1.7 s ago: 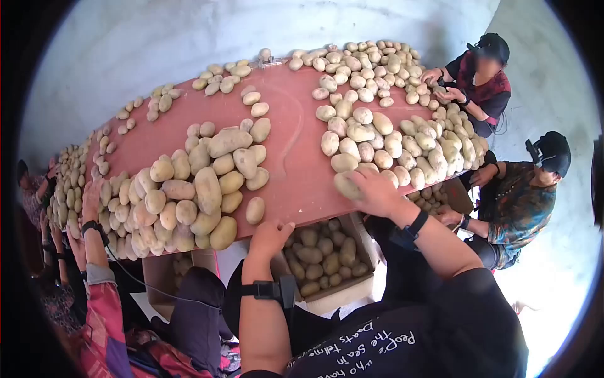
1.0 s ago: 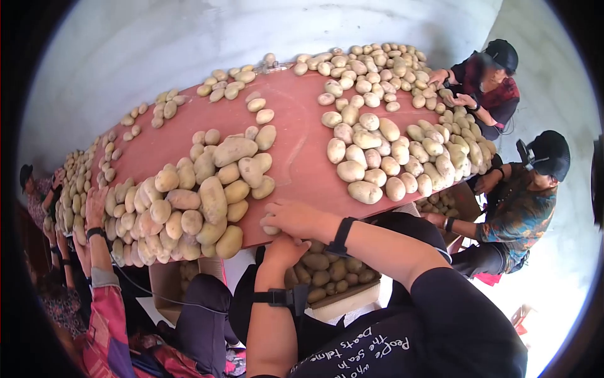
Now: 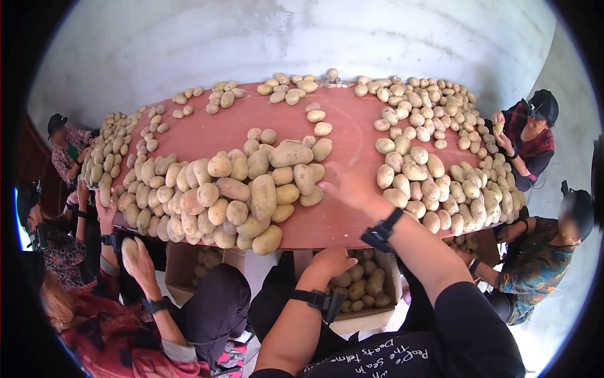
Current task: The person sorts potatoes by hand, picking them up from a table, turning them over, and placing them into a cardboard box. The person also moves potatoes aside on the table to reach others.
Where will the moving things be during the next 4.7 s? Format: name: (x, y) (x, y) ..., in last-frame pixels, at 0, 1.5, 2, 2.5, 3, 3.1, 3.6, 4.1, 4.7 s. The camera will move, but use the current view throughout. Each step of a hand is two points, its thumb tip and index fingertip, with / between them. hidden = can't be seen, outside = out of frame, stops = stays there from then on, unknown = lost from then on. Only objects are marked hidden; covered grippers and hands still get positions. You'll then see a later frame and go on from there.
knobbly beige potato: (304, 179) (425, 160) hidden hidden hidden hidden hidden hidden hidden
large long beige potato: (291, 155) (291, 155) (291, 155) (288, 154) (364, 169) (392, 158) (403, 147) (407, 153) (407, 153)
small yellowish oval potato: (311, 196) (311, 196) (311, 196) (311, 196) (311, 196) (311, 196) (311, 196) (310, 195) (321, 204)
left hand: (355, 262)/(344, 257) (310, 213)/(310, 208) (309, 213)/(307, 209) (306, 214)/(304, 209) (304, 215)/(305, 210) (305, 215)/(305, 210) (311, 217)/(309, 210) (303, 218)/(295, 213) (313, 217)/(315, 209)
right hand: (325, 185)/(331, 169) (430, 173)/(441, 158) (317, 166)/(308, 141) (296, 166)/(289, 142) (373, 174)/(370, 170) (397, 170)/(400, 164) (404, 158)/(417, 144) (316, 202)/(315, 191) (327, 217)/(329, 195)

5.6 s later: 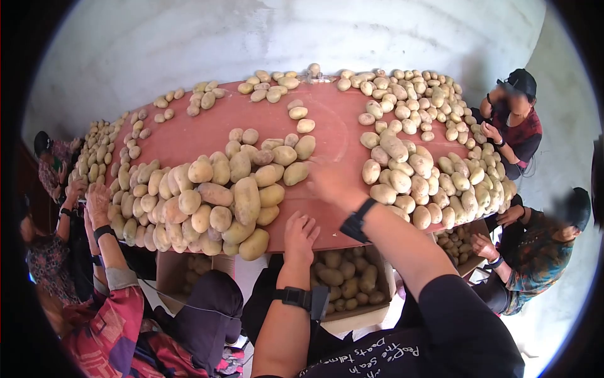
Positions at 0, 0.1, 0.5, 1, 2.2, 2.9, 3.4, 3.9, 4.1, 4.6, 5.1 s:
yellowish oval potato: (296, 173) (292, 174) (313, 181) hidden hidden hidden hidden hidden hidden hidden hidden
beige oval potato: (305, 146) (305, 146) (305, 146) (305, 146) (417, 178) hidden hidden hidden hidden hidden hidden
large round beige potato: (284, 155) (284, 155) (284, 155) (284, 155) (284, 155) (284, 155) (283, 155) (326, 163) (377, 161) (412, 199) (408, 201)
right hand: (313, 179)/(308, 163) (299, 175)/(297, 165) (318, 192)/(327, 177) (368, 161)/(374, 152) (415, 187)/(428, 167) (385, 176)/(388, 162) (288, 164)/(290, 147) (340, 163)/(334, 161) (394, 166)/(392, 158) (420, 216)/(423, 199) (411, 219)/(413, 194)

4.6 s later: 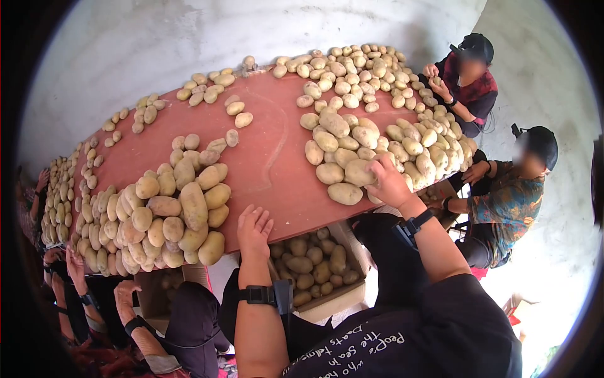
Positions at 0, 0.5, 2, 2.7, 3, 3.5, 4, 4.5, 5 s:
small beige oblong potato: (216, 146) (216, 146) (212, 145) (248, 150) (332, 123) hidden hidden hidden hidden
smooth peach-tan oval potato: (211, 176) (211, 176) (211, 176) (211, 176) (211, 176) (211, 176) (211, 176) (265, 168) (355, 119)
right hand: (371, 188)/(370, 170) (361, 193)/(357, 167) (218, 149)/(208, 141) (253, 151)/(253, 143) (341, 132)/(343, 119) (363, 156)/(363, 133) (304, 179)/(300, 152) (267, 180)/(258, 175) (356, 129)/(359, 107)

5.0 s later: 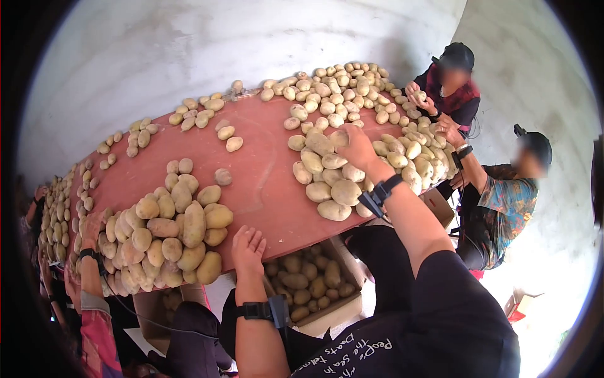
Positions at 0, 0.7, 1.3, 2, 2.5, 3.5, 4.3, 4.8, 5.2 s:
small greyish-pink potato: (223, 177) (208, 174) (267, 179) hidden hidden hidden hidden hidden hidden
yellow oblong potato: (218, 216) (218, 216) (218, 216) (218, 216) (218, 216) (238, 215) (361, 153) (357, 156) (355, 158)
left hand: (246, 232)/(245, 226) (249, 228)/(249, 223) (247, 230)/(247, 224) (252, 231)/(250, 224) (246, 231)/(242, 227) (231, 236)/(225, 229) (232, 234)/(234, 227) stops
right hand: (341, 148)/(342, 127) (225, 176)/(221, 171) (280, 193)/(270, 170) (363, 168)/(367, 152) (253, 213)/(244, 198) (239, 218)/(241, 215) (356, 160)/(370, 149) (350, 167)/(359, 147) (344, 168)/(350, 151)

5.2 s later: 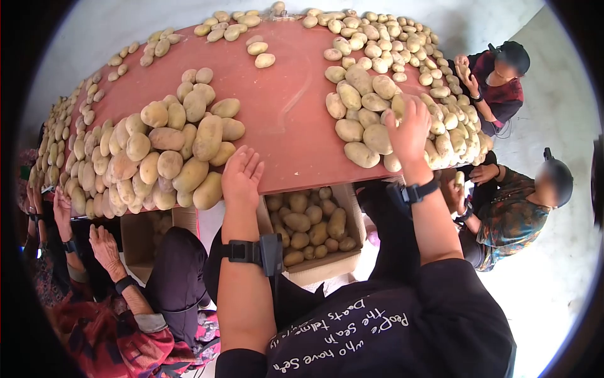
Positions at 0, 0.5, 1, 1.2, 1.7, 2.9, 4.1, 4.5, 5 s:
pale tapered potato: hidden hidden (292, 226) (300, 230) (317, 67) (319, 82) stops
plump pale oval potato: hidden hidden hidden hidden hidden hidden (305, 112) (331, 66) (333, 69)
left hand: (240, 154)/(245, 147) (238, 155)/(243, 148) (245, 153)/(250, 146) (245, 154)/(249, 148) (246, 151)/(250, 145) (257, 152)/(262, 144) (251, 154)/(256, 146) (250, 151)/(255, 144) (246, 153)/(252, 145)
right hand: (390, 113)/(402, 96) (303, 224)/(296, 212) (298, 231)/(295, 220) (301, 229)/(294, 224) (317, 76)/(316, 61) (293, 186)/(294, 181) (327, 100)/(307, 92) (331, 70)/(328, 67) (301, 175)/(299, 171)

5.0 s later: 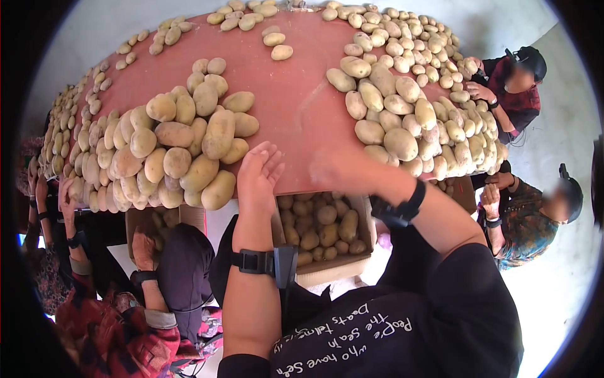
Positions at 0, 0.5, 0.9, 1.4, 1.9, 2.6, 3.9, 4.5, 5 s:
pale round potato: hidden (324, 210) (320, 227) (330, 93) stops
long pale yellow potato: hidden hidden hidden hidden hidden (330, 235) (343, 123) stops
right hand: (319, 180)/(317, 174) (324, 220)/(318, 218) (330, 236)/(306, 223) (334, 101)/(323, 87) (337, 236)/(336, 234) (346, 246)/(332, 230) (335, 167)/(336, 143) (326, 237)/(324, 234) (331, 237)/(326, 225)

